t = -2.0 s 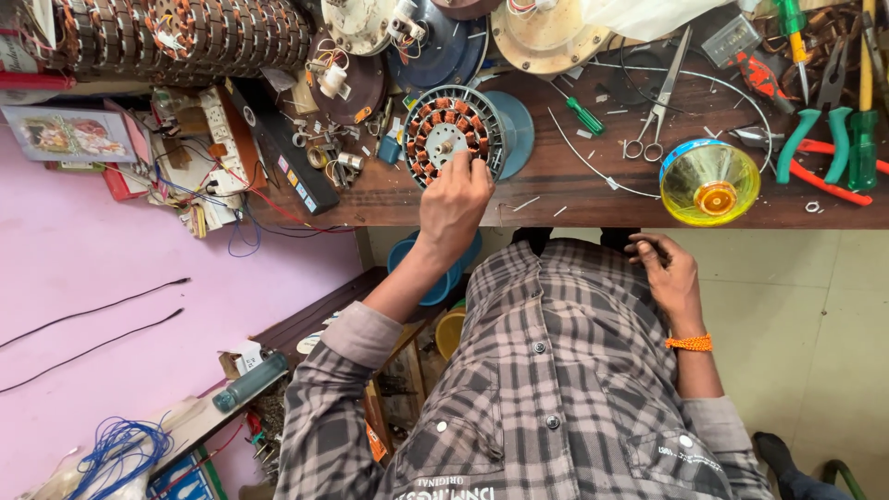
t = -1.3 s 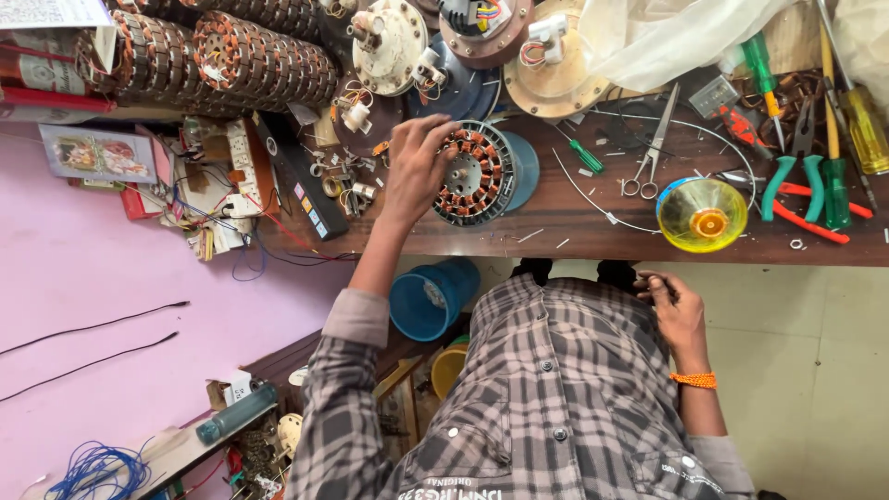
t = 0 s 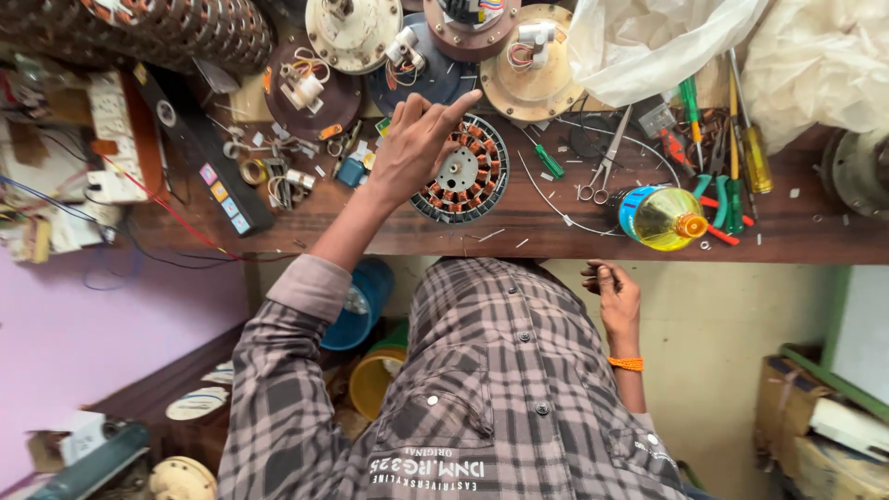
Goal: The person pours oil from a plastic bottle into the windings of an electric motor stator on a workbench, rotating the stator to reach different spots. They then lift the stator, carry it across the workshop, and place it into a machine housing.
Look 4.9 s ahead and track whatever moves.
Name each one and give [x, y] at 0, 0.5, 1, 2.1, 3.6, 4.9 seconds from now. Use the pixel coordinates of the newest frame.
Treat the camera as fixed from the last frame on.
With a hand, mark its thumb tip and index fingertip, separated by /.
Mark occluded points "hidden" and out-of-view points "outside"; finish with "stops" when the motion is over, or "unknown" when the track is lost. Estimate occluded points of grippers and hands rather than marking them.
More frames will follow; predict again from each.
left hand: [456, 146]/[470, 88] [435, 166]/[448, 136] [477, 211]/[476, 195] [487, 189]/[476, 180] [474, 183]/[467, 183] [480, 185]/[467, 175]
right hand: [602, 264]/[590, 261] [610, 272]/[597, 270] [597, 276]/[587, 273] [597, 281]/[584, 278] [601, 276]/[581, 276] [620, 284]/[597, 286]

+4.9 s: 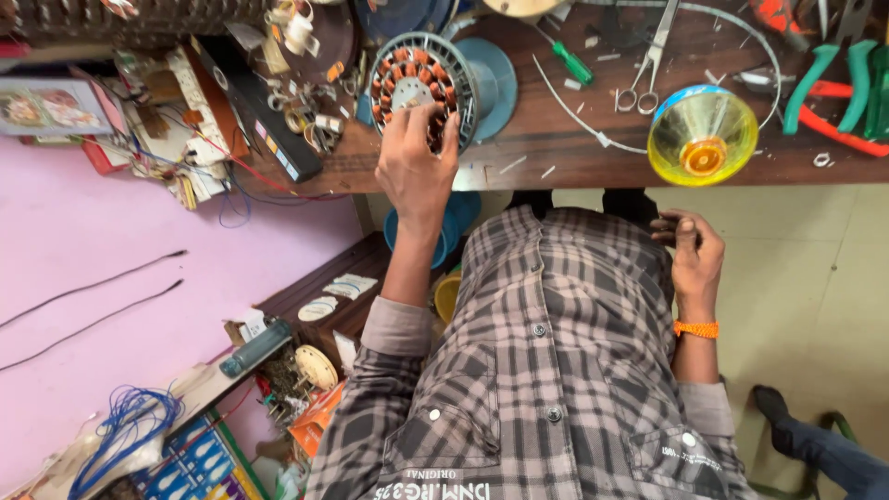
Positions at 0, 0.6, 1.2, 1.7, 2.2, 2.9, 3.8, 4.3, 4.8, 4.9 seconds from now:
plastic oil bottle with orange cap: [702, 136] [702, 136] [702, 136] [701, 124] [689, 118] [447, 235] [537, 126] [505, 72] [500, 67] [501, 66]
copper-wound stator on blue stand: [422, 94] [424, 92] [422, 100] [422, 100] [432, 94] [396, 111] [466, 104] [452, 113] stops
left hand: [456, 119]/[438, 110] [462, 104]/[447, 97] [368, 143]/[371, 150] [395, 162]/[400, 162] [425, 105]/[419, 82] [475, 268]/[448, 172] [449, 100]/[471, 90] [441, 122]/[453, 124] [457, 138]/[460, 132] [456, 139]/[460, 132]
right hand: [687, 215]/[664, 215] [707, 191]/[679, 189] [702, 190]/[875, 122] [650, 132]/[850, 75] [660, 106]/[851, 50] [431, 305]/[503, 182] [578, 167]/[557, 60] [545, 110]/[512, 13] [550, 107]/[491, 20] [552, 106]/[492, 20]

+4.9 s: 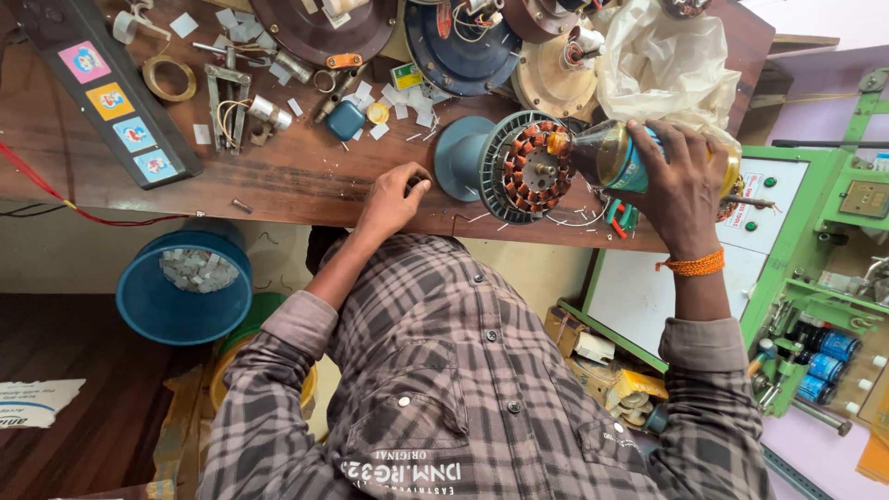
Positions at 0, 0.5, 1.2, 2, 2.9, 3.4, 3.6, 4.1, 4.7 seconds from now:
plastic oil bottle with orange cap: [635, 157] [640, 172] [634, 176] [632, 203] [616, 211] [623, 220] [628, 215] [639, 193] [642, 152]
left hand: [426, 183]/[424, 176] [422, 191]/[420, 181] [426, 200]/[424, 191] [425, 203]/[424, 192] [418, 204]/[416, 194] [419, 202]/[418, 193] [422, 201]/[420, 192] [434, 200]/[422, 191] [427, 194]/[418, 188]
right hand: [608, 187]/[632, 127] [611, 205]/[643, 139] [608, 209]/[637, 138] [607, 227]/[634, 167] [591, 242]/[607, 176] [597, 249]/[615, 186] [604, 247]/[628, 184] [619, 218]/[638, 160] [619, 188]/[633, 120]

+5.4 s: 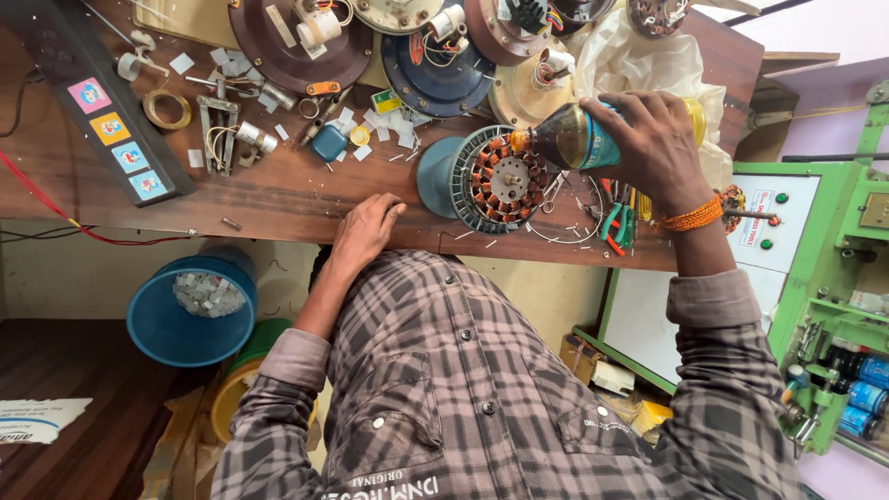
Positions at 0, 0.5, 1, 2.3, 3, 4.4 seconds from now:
plastic oil bottle with orange cap: [601, 133] [612, 141] [621, 162] [606, 220] [585, 226] [596, 241]
left hand: [401, 206]/[396, 204] [403, 206]/[398, 205] [408, 210]/[404, 208] [416, 218]/[411, 217] [407, 219]/[403, 216] [408, 218]/[404, 215]
right hand: [588, 174]/[583, 101] [599, 176]/[596, 107] [602, 203]/[610, 129] [593, 258]/[600, 187] [573, 262]/[576, 192] [575, 272]/[590, 207]

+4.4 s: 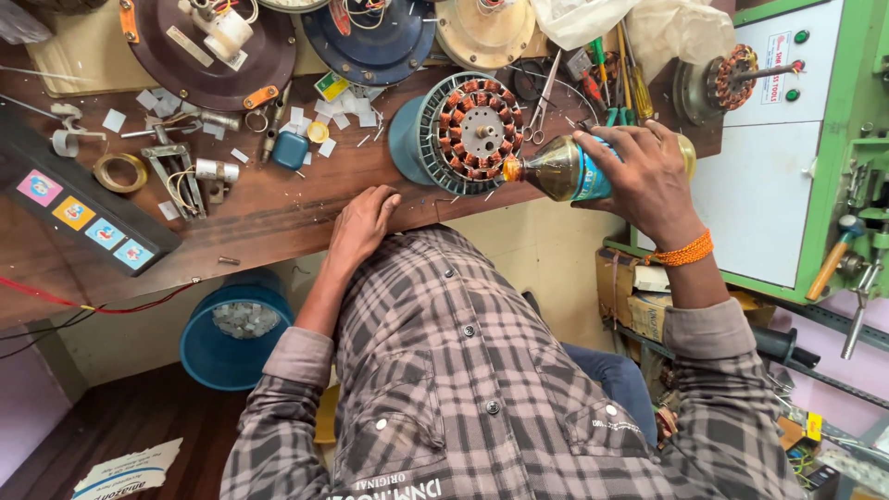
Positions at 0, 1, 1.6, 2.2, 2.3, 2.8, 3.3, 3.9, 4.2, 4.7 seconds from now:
plastic oil bottle with orange cap: [593, 165] [605, 128] [602, 105] [591, 85] [592, 78] [570, 57] [586, 75] [562, 46] [555, 45] [549, 180]
left hand: [396, 198]/[393, 196] [406, 194]/[401, 194] [403, 187]/[400, 185] [400, 181]/[398, 181] [401, 180]/[398, 180] [402, 182]/[398, 182] [398, 193]/[392, 188] [390, 191]/[387, 185] [388, 189]/[386, 182] [408, 69]/[422, 82]
right hand: [580, 203]/[577, 132] [588, 157]/[591, 96] [590, 141]/[587, 72] [591, 123]/[575, 47] [587, 120]/[574, 41] [566, 100]/[550, 16] [582, 121]/[572, 34] [563, 93]/[534, 9] [562, 93]/[531, 10] [538, 203]/[561, 138]

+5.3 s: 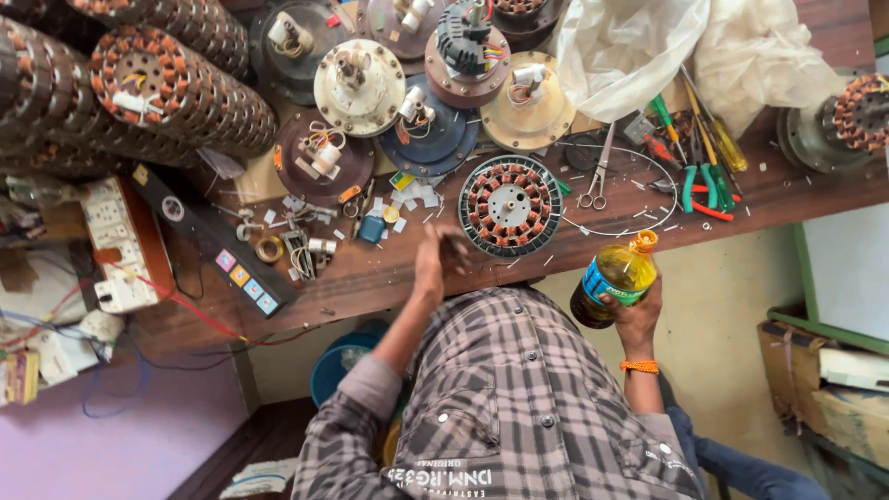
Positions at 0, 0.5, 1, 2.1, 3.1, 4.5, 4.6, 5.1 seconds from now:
plastic oil bottle with orange cap: [613, 283] [640, 244] [620, 245] [624, 128] [612, 131] [640, 179] [640, 182] [623, 205]
left hand: [429, 220]/[465, 230] [463, 217]/[466, 207] [463, 197]/[467, 191] [419, 238]/[431, 243] [407, 246]/[419, 249] [417, 240]/[427, 243] stops
right hand: [596, 292]/[640, 250] [617, 256]/[669, 207] [602, 256]/[649, 208] [612, 173]/[617, 98] [611, 171]/[583, 115] [647, 216]/[601, 155] [649, 218]/[602, 160] [632, 236]/[582, 182]

